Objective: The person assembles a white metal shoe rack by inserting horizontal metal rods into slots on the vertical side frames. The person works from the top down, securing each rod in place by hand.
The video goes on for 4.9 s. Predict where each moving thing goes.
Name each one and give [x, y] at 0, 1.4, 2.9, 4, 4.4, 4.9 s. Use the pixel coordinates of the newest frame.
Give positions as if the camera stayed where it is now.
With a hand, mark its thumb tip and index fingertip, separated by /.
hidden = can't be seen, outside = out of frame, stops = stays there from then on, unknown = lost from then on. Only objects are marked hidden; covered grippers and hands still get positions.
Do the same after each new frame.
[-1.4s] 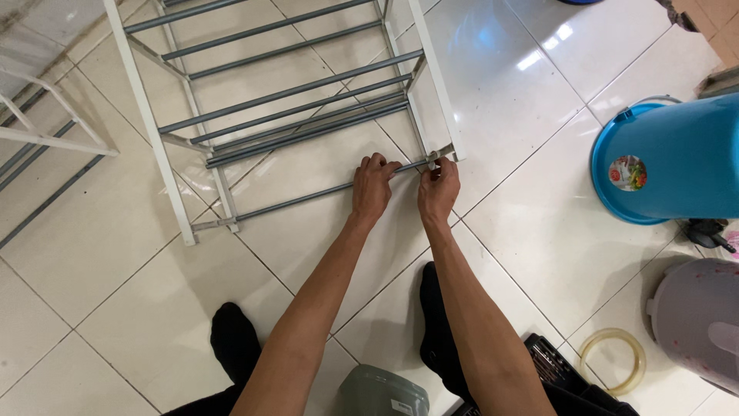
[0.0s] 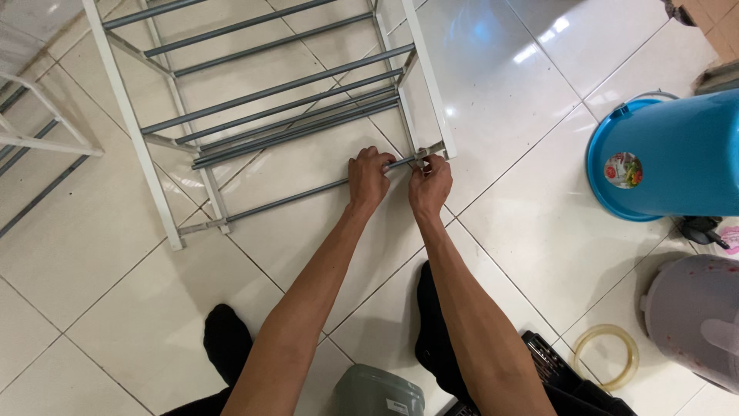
gray metal rod: hidden hidden hidden [316, 132] [323, 133] [326, 149]
left hand: [383, 171]/[393, 164] [323, 187]/[326, 174] [178, 222]/[177, 201] [153, 194]/[163, 182] [166, 201]/[189, 191] [171, 199]/[198, 194]
right hand: [418, 167]/[424, 159] [395, 182]/[404, 154] [264, 167]/[250, 150] [281, 155]/[257, 151] [263, 170]/[270, 166] [259, 180]/[265, 178]

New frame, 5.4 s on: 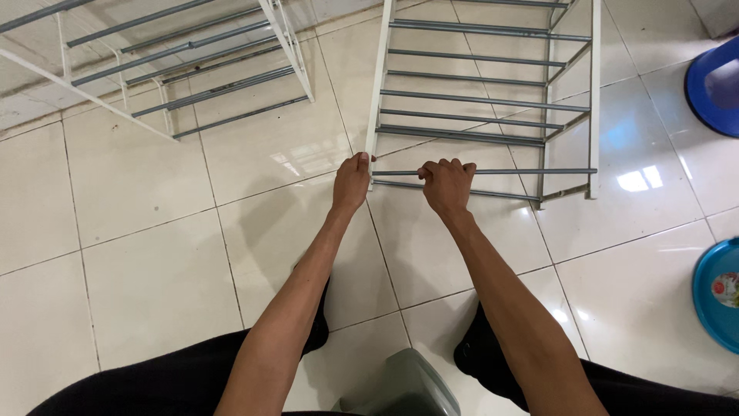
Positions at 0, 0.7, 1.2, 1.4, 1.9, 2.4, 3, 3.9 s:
gray metal rod: [484, 172] [478, 180] [477, 197] [472, 202] [465, 189] [465, 189] [458, 189] [453, 188]
left hand: [362, 153]/[372, 162] [358, 154]/[372, 171] [362, 151]/[373, 172] [362, 151]/[371, 174] [362, 152]/[373, 174] [362, 153]/[372, 171] [414, 148]/[421, 126] [537, 200]/[550, 196]
right hand: [425, 169]/[424, 178] [419, 171]/[420, 177] [406, 181]/[402, 180] [407, 183]/[401, 187] [405, 175]/[399, 186] [398, 181]/[400, 178] [441, 171]/[436, 165] [561, 186]/[550, 187]

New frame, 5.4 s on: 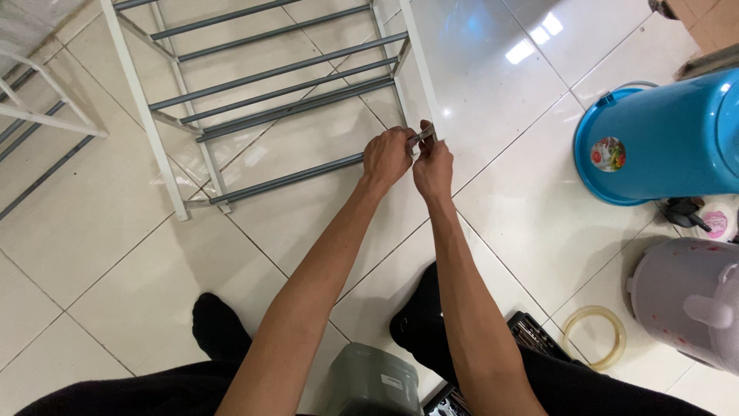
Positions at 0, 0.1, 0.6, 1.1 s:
left hand: [406, 145]/[412, 141] [408, 146]/[412, 143] [345, 128]/[350, 122] [262, 155]/[266, 125]
right hand: [430, 148]/[425, 128] [429, 150]/[426, 126] [379, 157]/[378, 142] [330, 147]/[319, 114]

